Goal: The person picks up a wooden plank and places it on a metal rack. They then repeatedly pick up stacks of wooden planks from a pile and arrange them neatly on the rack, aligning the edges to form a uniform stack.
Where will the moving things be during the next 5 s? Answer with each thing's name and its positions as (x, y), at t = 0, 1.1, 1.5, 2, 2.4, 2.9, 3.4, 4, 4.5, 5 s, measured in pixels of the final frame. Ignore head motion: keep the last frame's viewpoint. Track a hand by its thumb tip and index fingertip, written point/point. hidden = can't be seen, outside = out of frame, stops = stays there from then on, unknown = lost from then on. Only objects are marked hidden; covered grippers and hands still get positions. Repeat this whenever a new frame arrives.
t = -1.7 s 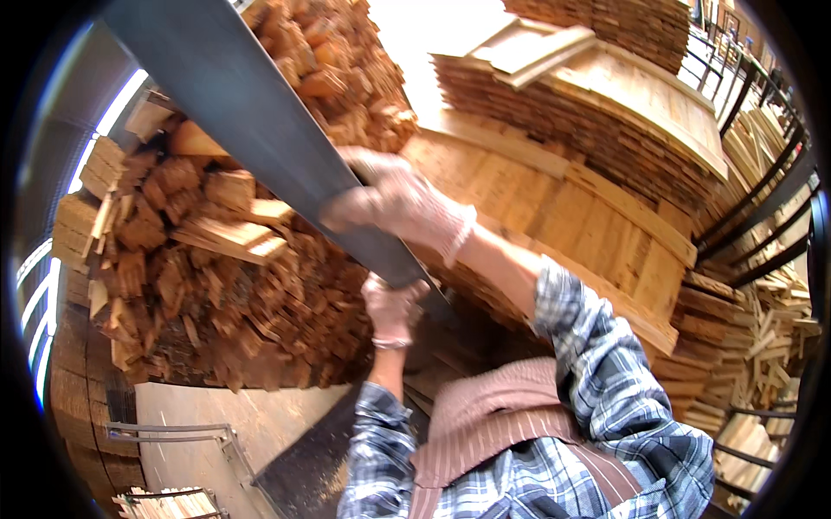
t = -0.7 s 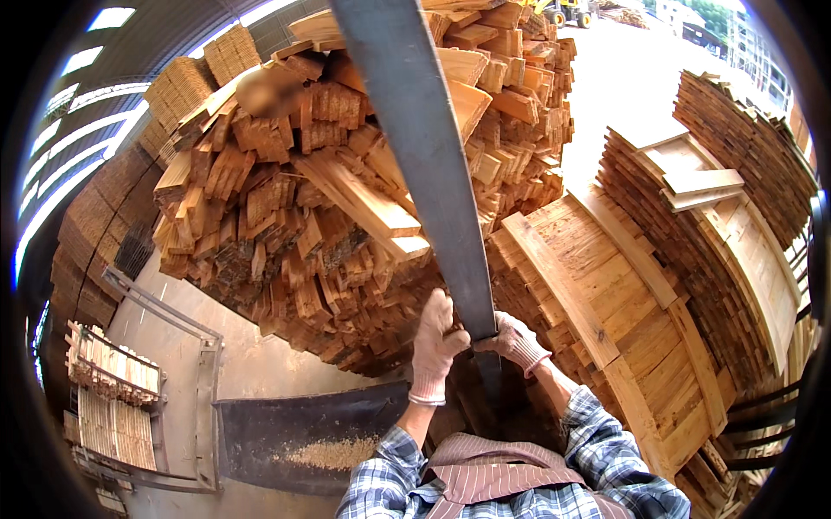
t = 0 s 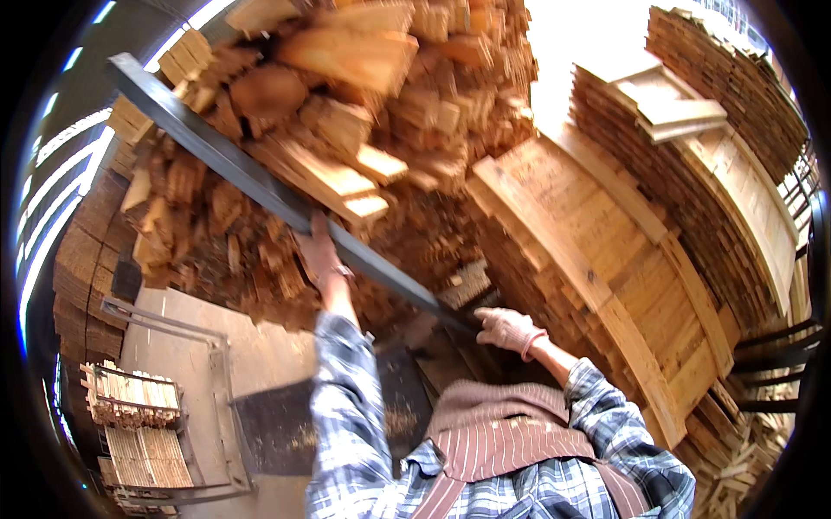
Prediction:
dark steel post: (305, 221) (326, 251) (321, 227) (278, 203) (277, 196) (169, 188) stops
pale narrow wooden plank: (682, 113) (682, 113) (682, 113) (682, 113) (682, 113) (682, 113) (684, 108) (688, 148) (686, 119) (764, 251)
pale wavy-grained wooden plank: (687, 128) (687, 128) (687, 128) (687, 128) (687, 128) (687, 128) (687, 128) (695, 154) (691, 134) (760, 231)
left hand: (317, 212)/(300, 214) (312, 219)/(294, 222) (335, 218)/(308, 221) (353, 233)/(327, 241) (353, 234)/(329, 239) (514, 273)/(512, 260) (657, 145)/(641, 115) (650, 96)/(636, 81) (612, 94)/(610, 76) (645, 102)/(630, 88)
right hand: (480, 338)/(478, 312) (545, 398)/(552, 385) (484, 378)/(489, 365) (460, 449)/(489, 432) (421, 486)/(467, 469) (560, 272)/(572, 248) (666, 196)/(645, 212) (700, 146)/(709, 167) (680, 119)/(698, 145) (769, 252)/(778, 259)

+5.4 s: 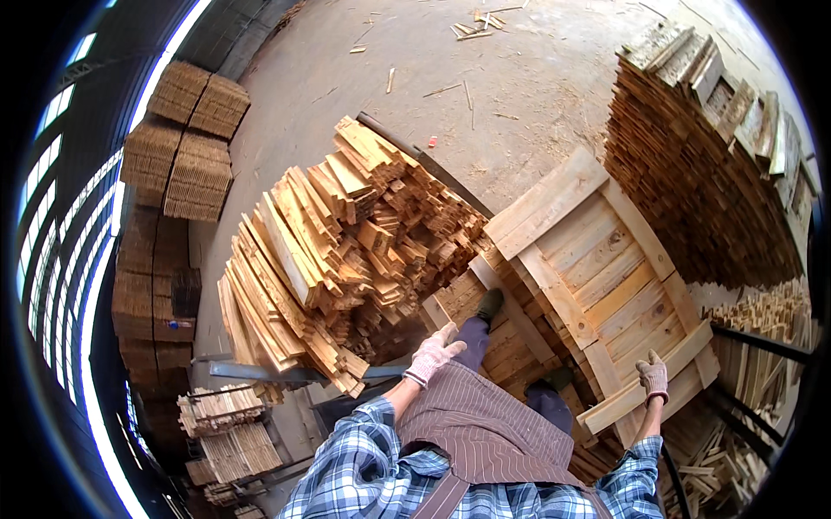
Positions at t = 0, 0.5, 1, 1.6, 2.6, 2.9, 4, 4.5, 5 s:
large bundle of wooden planks: (299, 240) (299, 240) (297, 244) (288, 224) (319, 266) (332, 275) (598, 231) (638, 236) (609, 277)
left hand: (462, 345)/(449, 325) (360, 340)/(355, 335) (342, 311)/(338, 312) (306, 266)/(321, 250) (363, 323)/(376, 309) (339, 318)/(348, 313) (551, 244)/(553, 246) (594, 255)/(599, 250) (592, 272)/(592, 262)
right hand: (638, 365)/(650, 351) (479, 235)/(488, 216) (341, 271)/(350, 275) (332, 208)/(346, 212) (348, 250)/(359, 261) (352, 275)/(358, 284) (589, 291)/(595, 273) (604, 288)/(601, 278) (610, 310)/(606, 304)

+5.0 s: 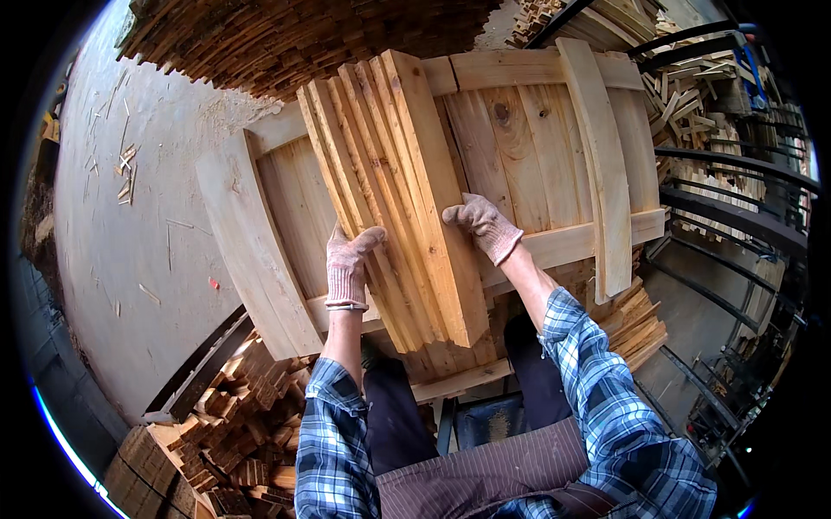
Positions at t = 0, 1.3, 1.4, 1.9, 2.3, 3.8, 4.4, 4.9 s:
pale narrow wooden plank: (606, 162) (606, 162) (606, 162) (606, 162) (606, 162) (606, 162) (592, 144) (601, 192)
pale wavy-grained wooden plank: (593, 171) (593, 171) (593, 171) (593, 171) (593, 171) (593, 171) (581, 155) (590, 199)
large bundle of wooden planks: (396, 201) (377, 216) (378, 216) (377, 219) (385, 210) (403, 207) (402, 198) (402, 198)
left hand: (375, 228)/(362, 214) (310, 257)/(284, 240) (295, 265)/(255, 248) (259, 277)/(240, 277) (250, 277)/(245, 277) (241, 280)/(240, 278) (241, 283)/(226, 286) (477, 320)/(447, 297)
right hand: (456, 205)/(443, 209) (411, 244)/(431, 184) (413, 241)/(432, 184) (387, 247)/(414, 189) (425, 225)/(435, 180) (476, 209)/(513, 152) (554, 187)/(586, 145) (587, 222)/(605, 173)

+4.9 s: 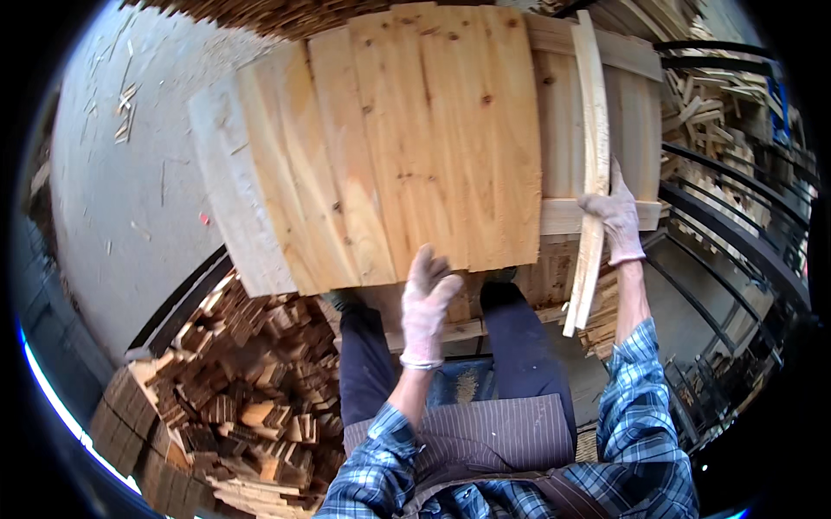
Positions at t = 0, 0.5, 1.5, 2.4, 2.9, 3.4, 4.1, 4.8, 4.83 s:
pale narrow wooden plank: (599, 175) (356, 288) (326, 253) (344, 257) (337, 250) stops
pale wavy-grained wooden plank: (587, 179) (357, 321) (327, 290) (305, 66) stops
small bundle of rough wooden planks: hidden hidden hidden hidden (191, 443) (191, 443) (189, 453) (185, 457) (182, 458)
left hand: (447, 278)/(422, 249) (358, 321)/(342, 311) (320, 290)/(320, 278) (322, 198)/(283, 181) (327, 351)/(288, 336) (274, 479)/(275, 464) (227, 465)/(224, 443) (206, 459)/(203, 440) (206, 460)/(202, 438)
right hand: (578, 201)/(608, 157) (400, 329)/(372, 280) (373, 326)/(352, 269) (325, 63)/(315, 47) (486, 250)/(449, 198) (230, 416)/(190, 373) (214, 461)/(189, 442) (205, 464)/(190, 444) (203, 465)/(186, 443)

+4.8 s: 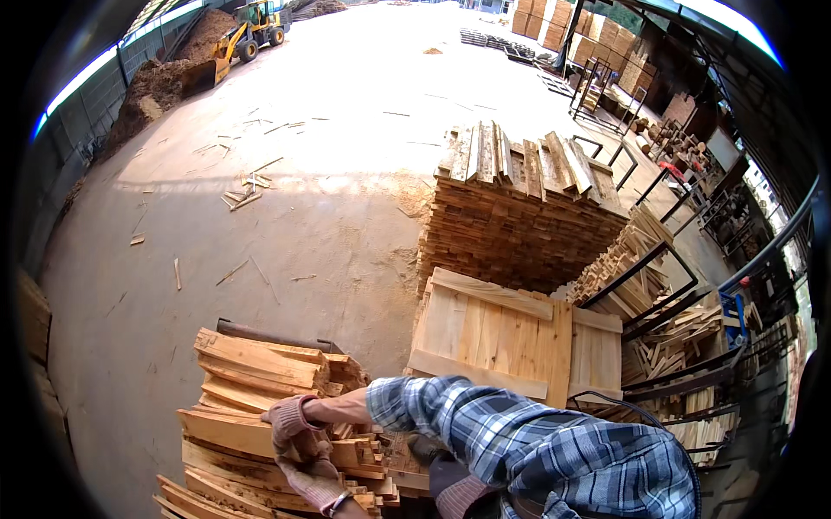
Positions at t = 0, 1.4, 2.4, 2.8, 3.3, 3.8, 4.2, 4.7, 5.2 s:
small bundle of rough wooden planks: (247, 432) (584, 354) (568, 356) (574, 347) (575, 356) (585, 350) stops
bundle of reddish wooden planks: (247, 389) (247, 389) (247, 389) (247, 389) (247, 389) (247, 389) (247, 389) (254, 423) (257, 420)
left hand: (285, 455)/(290, 439) (576, 357)/(574, 358) (541, 357)/(530, 342) (539, 359)/(527, 343) (539, 360)/(526, 345) (511, 410)/(484, 413) (345, 476)/(331, 481) (297, 447)/(297, 466) (309, 430)/(299, 453)
right hand: (300, 449)/(281, 425) (596, 366)/(592, 365) (587, 374)/(585, 375) (580, 367)/(598, 353) (596, 367)/(604, 355) (563, 373)/(555, 355) (413, 402)/(395, 377) (307, 401)/(314, 416) (310, 398)/(314, 411)

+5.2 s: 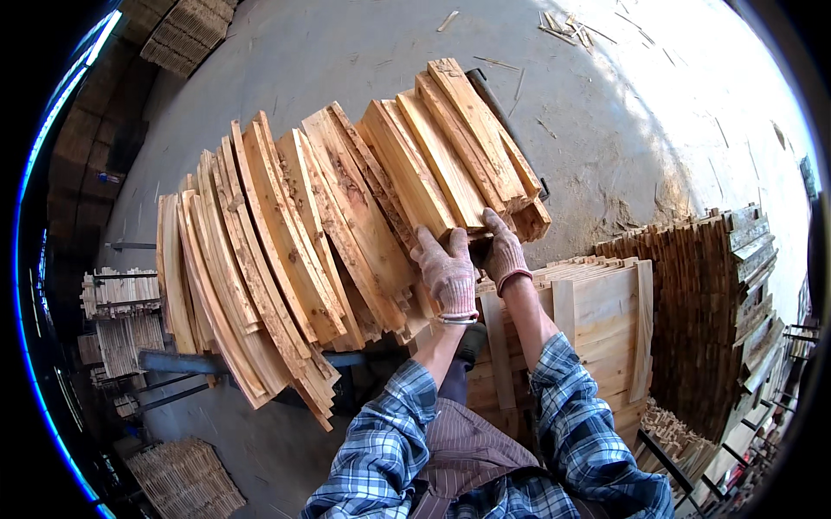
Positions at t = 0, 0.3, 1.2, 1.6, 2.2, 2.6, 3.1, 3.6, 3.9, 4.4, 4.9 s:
bundle of reddish wooden planks: (426, 169) (434, 216) (500, 363) (601, 380) (599, 385) (605, 372) (613, 402) (619, 401) (611, 389) (606, 383) (599, 374)
left hand: (461, 231)/(421, 232) (463, 303)/(426, 291) (452, 368)/(455, 358) (572, 389)/(572, 381) (594, 387)/(603, 358) (589, 371)/(607, 357) (587, 352)/(605, 354) (592, 359)/(607, 362) (586, 377)/(602, 354) (600, 360)/(596, 357) (591, 349)/(589, 319)
right hand: (488, 212)/(475, 222) (511, 276)/(499, 282) (526, 382)/(511, 371) (585, 417)/(589, 392) (592, 403)/(588, 398) (590, 393)/(594, 401) (578, 475)/(587, 481) (578, 480)/(586, 489) (591, 437)/(600, 448) (586, 405)/(604, 421) (587, 396)/(605, 409)

